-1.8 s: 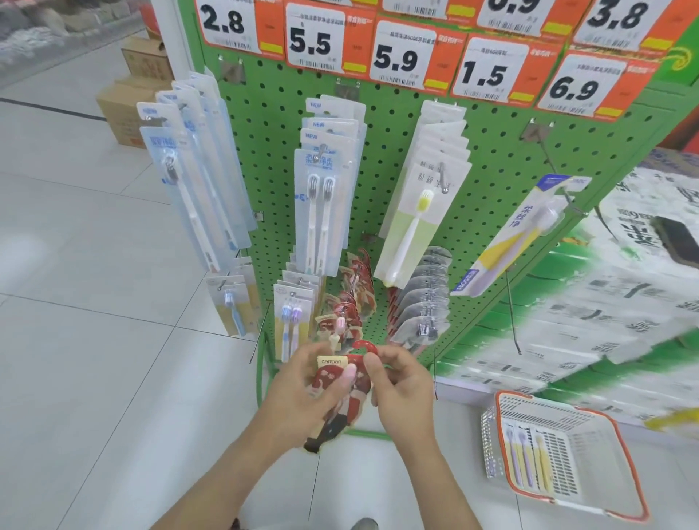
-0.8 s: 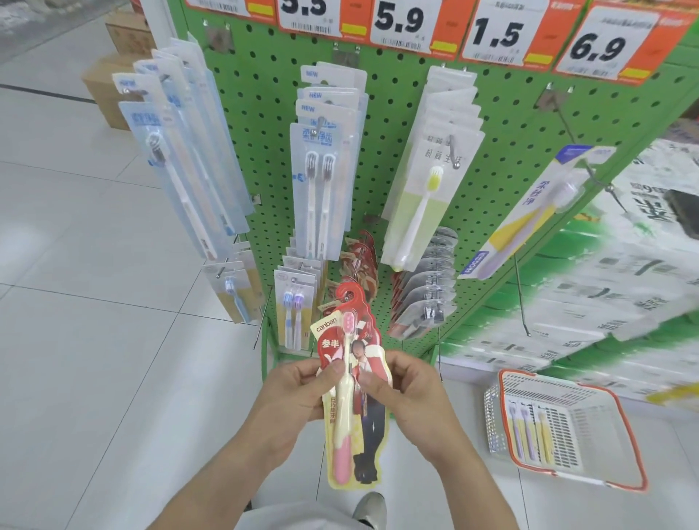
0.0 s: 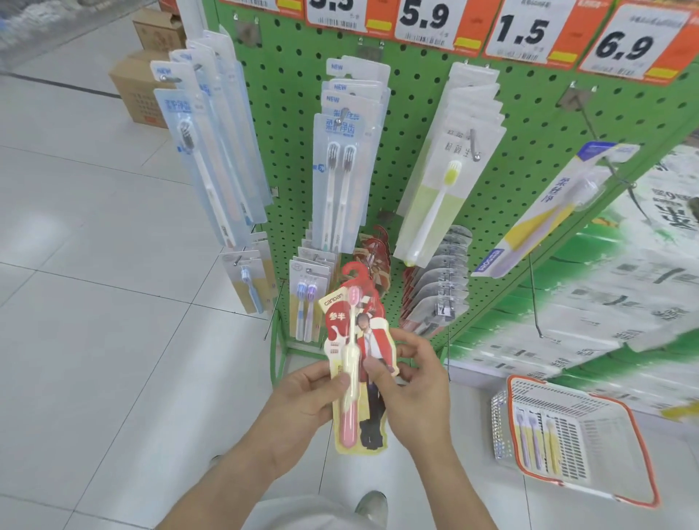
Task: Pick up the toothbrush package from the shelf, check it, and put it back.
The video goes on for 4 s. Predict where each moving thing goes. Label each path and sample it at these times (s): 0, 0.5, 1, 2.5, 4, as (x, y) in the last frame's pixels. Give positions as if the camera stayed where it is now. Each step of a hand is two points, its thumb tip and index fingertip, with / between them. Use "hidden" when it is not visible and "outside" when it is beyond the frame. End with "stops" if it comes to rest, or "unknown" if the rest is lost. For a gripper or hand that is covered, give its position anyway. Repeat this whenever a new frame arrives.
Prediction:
red and yellow pink-toothbrush package: (358, 361) (363, 354) (375, 354) (349, 390) (344, 362)
left hand: (349, 376)/(360, 366) (351, 388)/(361, 374) (367, 400)/(384, 385) (333, 382)/(337, 369) (353, 325)/(332, 311)
right hand: (367, 361)/(387, 334) (388, 365)/(391, 356) (364, 362)/(371, 347) (354, 416)/(374, 358) (360, 403)/(359, 382)

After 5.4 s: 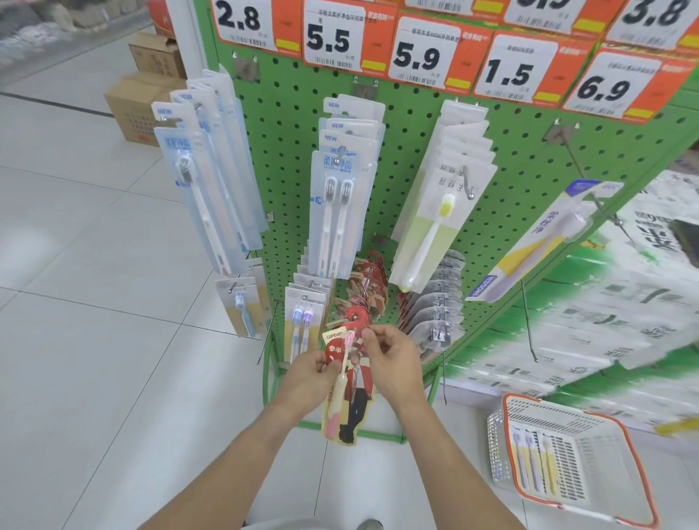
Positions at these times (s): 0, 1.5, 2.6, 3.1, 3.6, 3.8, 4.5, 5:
red and yellow pink-toothbrush package: (348, 377) (362, 332) (355, 349) (360, 345) (359, 348) (358, 347) (360, 346) (347, 346)
red and yellow pink-toothbrush package: hidden hidden hidden hidden (376, 303) (381, 306) (405, 345) (377, 410)
left hand: (338, 361)/(344, 367) (356, 316)/(365, 297) (356, 316)/(365, 303) (356, 314)/(363, 301) (355, 317)/(363, 304) (354, 317)/(362, 303) (355, 320)/(359, 299) (373, 377)/(373, 361)
right hand: (366, 329)/(361, 334) (379, 285)/(380, 289) (382, 299)/(374, 298) (379, 296)/(371, 297) (387, 301)/(382, 303) (389, 311)/(384, 311) (409, 350)/(412, 349) (409, 378)/(412, 376)

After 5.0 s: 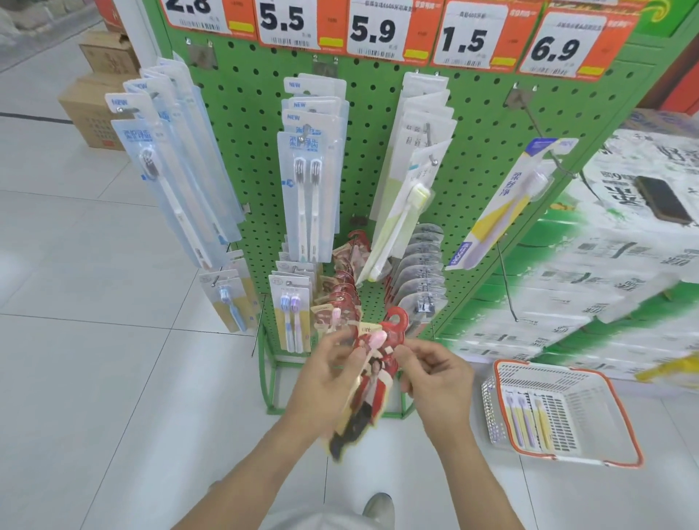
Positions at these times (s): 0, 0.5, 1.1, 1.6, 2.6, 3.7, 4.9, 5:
red and yellow pink-toothbrush package: (369, 382) (364, 408) (375, 383) (375, 379) (376, 379) (353, 410) (347, 394) (347, 393)
left hand: (362, 352)/(361, 337) (354, 368)/(352, 360) (362, 387)/(370, 397) (370, 411)/(375, 417) (367, 413)/(354, 387) (333, 367)/(341, 368) (320, 352)/(323, 361) (321, 352)/(325, 357)
right hand: (397, 349)/(399, 347) (366, 363)/(363, 369) (379, 369)/(373, 360) (379, 386)/(378, 368) (386, 370)/(376, 369) (366, 394)/(365, 380) (384, 402)/(370, 392) (386, 406)/(374, 397)

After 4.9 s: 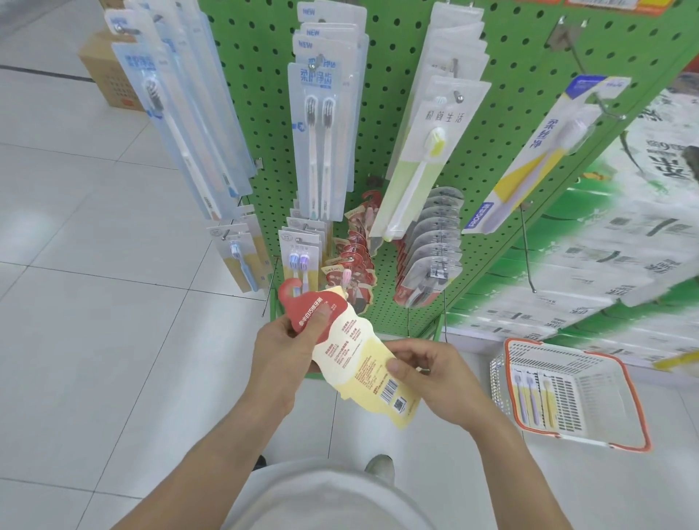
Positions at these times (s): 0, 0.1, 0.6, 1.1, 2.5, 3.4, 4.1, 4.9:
red and yellow pink-toothbrush package: (352, 352) (352, 351) (356, 344) (355, 327) (362, 331) (355, 326) (354, 309) (356, 300)
left hand: (326, 308)/(329, 318) (328, 308)/(331, 314) (338, 323)/(332, 314) (336, 316)/(331, 308) (359, 326)/(346, 274) (344, 319)/(339, 272) (342, 296)/(338, 266) (341, 254)/(347, 246)
right hand: (389, 363)/(376, 352) (391, 367)/(379, 357) (400, 373)/(396, 363) (414, 345)/(407, 325) (362, 352)/(356, 332) (355, 339)/(354, 335) (355, 303)/(347, 318) (358, 296)/(354, 309)

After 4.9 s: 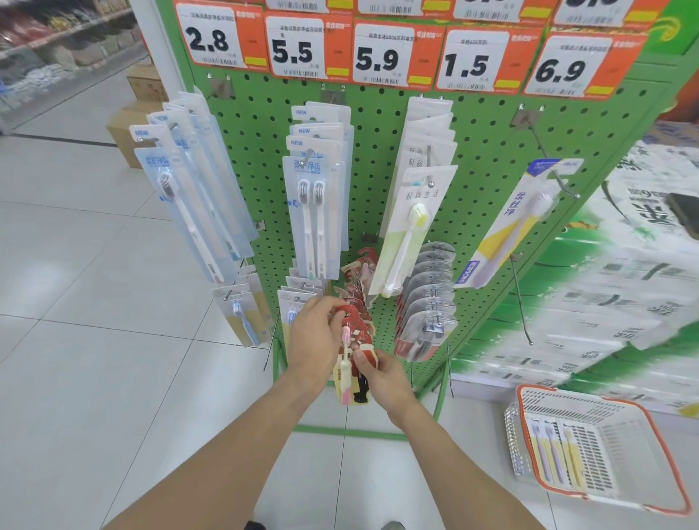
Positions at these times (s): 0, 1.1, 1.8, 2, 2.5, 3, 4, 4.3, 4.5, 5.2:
red and yellow pink-toothbrush package: (354, 355) (349, 342) (350, 334) (346, 333) (344, 334) (348, 341) (331, 342) stops
red and yellow pink-toothbrush package: hidden hidden hidden hidden hidden (369, 319) (375, 394) (361, 417) (358, 415) (358, 401)
left hand: (338, 310)/(344, 302) (340, 314)/(345, 297) (350, 310)/(350, 289) (349, 311)/(349, 290) (350, 309)/(349, 291) (350, 311)/(349, 291) (354, 381)/(354, 363) (355, 397)/(352, 397) (346, 393)/(347, 395) (336, 440)/(351, 445)
right hand: (356, 351)/(353, 364) (357, 331)/(351, 332) (384, 310)/(376, 303) (383, 299)/(373, 303) (385, 300)/(374, 294) (372, 321)/(359, 309) (392, 388)/(390, 379) (382, 394)/(396, 382) (368, 416)/(375, 393) (368, 422)/(373, 395)

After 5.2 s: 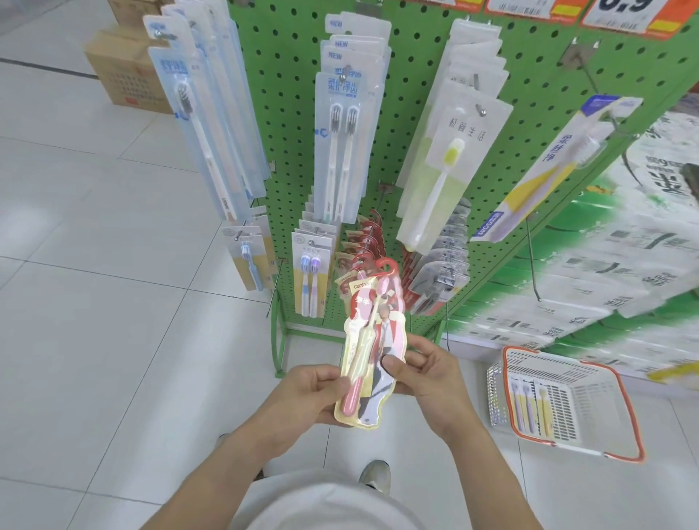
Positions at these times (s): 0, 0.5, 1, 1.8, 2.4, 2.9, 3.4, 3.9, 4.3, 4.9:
red and yellow pink-toothbrush package: (371, 344) (368, 347) (383, 336) (359, 369) (361, 367) (363, 360) (368, 331) (371, 353) (364, 350) (358, 324)
left hand: (348, 379)/(362, 384) (343, 384)/(358, 384) (357, 392)/(368, 372) (342, 363)/(345, 349) (344, 359)/(349, 349) (343, 345)/(340, 329) (385, 326)/(377, 306) (363, 319)/(371, 321) (356, 316)/(363, 313) (352, 291)/(354, 295)
right hand: (381, 364)/(385, 339) (393, 356)/(380, 340) (373, 344)/(380, 325) (378, 350)/(379, 336) (385, 336)/(377, 326) (380, 341)/(383, 353) (356, 358)/(373, 352) (373, 344)/(377, 328) (385, 327)/(386, 355) (375, 303)/(378, 325)

